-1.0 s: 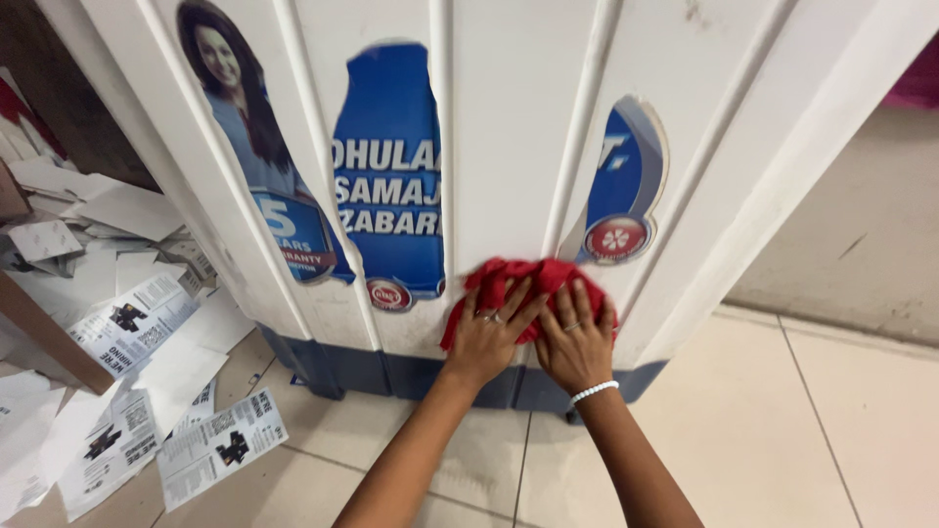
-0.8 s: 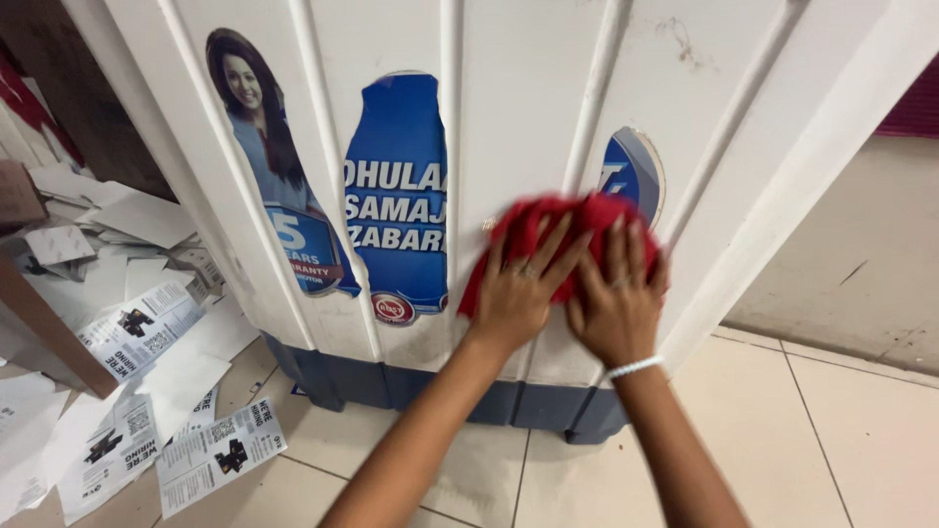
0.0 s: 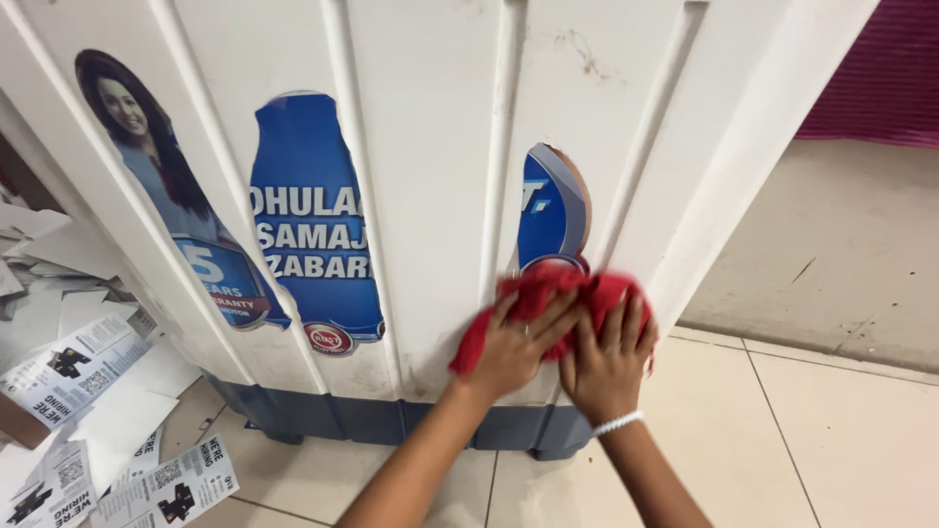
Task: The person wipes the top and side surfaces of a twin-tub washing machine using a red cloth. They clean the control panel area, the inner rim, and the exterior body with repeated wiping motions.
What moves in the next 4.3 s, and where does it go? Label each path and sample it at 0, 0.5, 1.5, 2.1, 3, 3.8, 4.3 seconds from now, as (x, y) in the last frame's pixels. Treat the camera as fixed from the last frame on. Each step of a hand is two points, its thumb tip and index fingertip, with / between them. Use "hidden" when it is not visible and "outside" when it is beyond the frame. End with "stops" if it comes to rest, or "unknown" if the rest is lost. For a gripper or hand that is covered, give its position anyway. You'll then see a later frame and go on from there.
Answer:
red cloth: (555, 308) (548, 375) (725, 190) (623, 384) (696, 92) (463, 126) (452, 343)
left hand: (549, 342)/(580, 309) (524, 396)/(561, 369) (722, 226)/(767, 182) (630, 397)/(638, 381) (670, 111)/(753, 54) (461, 192)/(455, 117) (428, 380)/(437, 341)
right hand: (567, 346)/(583, 308) (565, 408)/(571, 374) (727, 240)/(774, 185) (634, 398)/(650, 376) (692, 155)/(771, 90) (476, 200)/(485, 132) (456, 386)/(451, 356)

